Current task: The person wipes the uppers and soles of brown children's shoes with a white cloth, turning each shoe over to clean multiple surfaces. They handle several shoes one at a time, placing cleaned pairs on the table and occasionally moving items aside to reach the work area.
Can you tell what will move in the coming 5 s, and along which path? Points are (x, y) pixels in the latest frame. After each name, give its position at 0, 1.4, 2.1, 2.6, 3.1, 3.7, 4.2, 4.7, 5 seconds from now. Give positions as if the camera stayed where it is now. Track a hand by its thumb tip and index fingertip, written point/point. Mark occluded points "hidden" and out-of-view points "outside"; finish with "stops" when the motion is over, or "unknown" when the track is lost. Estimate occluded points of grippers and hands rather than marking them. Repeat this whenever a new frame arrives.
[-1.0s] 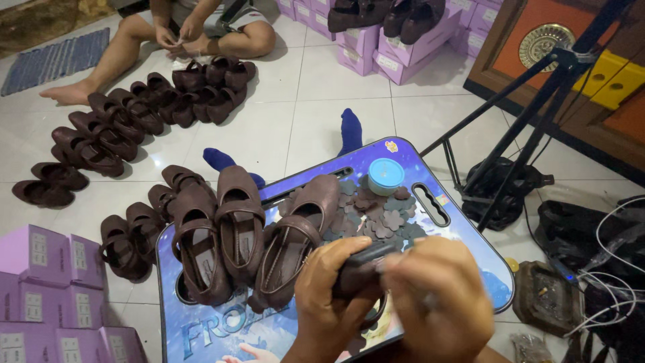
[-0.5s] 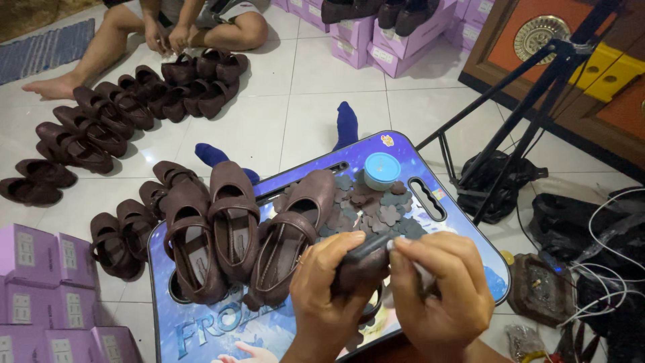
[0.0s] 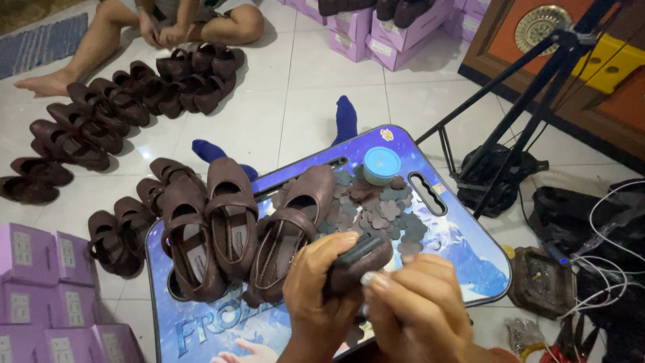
brown strap shoe: (358, 267) (362, 283) (366, 276) (363, 273) (395, 305) (391, 308) (393, 303) (382, 271) (379, 246)
small white cloth: (370, 278) (420, 284) (425, 305) (428, 319) (463, 277) (425, 269) (453, 241) (470, 254) (452, 266)
left hand: (370, 271)/(344, 240) (347, 208)/(340, 199) outside/(332, 314) (355, 357)/(316, 304) outside outside outside (351, 356)/(348, 322) (333, 316)/(314, 282)
right hand: (379, 254)/(392, 259) (417, 300)/(415, 290) outside (431, 319)/(427, 303) (461, 281)/(463, 268) (435, 271)/(435, 263) (447, 252)/(449, 248) (469, 246)/(473, 243) (450, 252)/(455, 245)

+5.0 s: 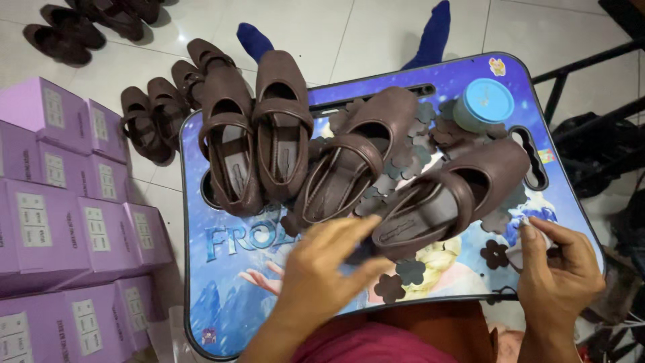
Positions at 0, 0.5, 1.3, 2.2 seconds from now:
brown strap shoe: (356, 156) (356, 156) (356, 156) (355, 212)
small white cloth: (524, 242) (519, 243) (515, 238) (503, 199)
left hand: (379, 261)/(367, 220) (288, 172)/(278, 177) (337, 238)/(291, 193) (290, 261)/(301, 233)
right hand: (529, 226)/(538, 220) (523, 230)/(527, 226) (513, 229)/(518, 223) (506, 198)/(512, 191)

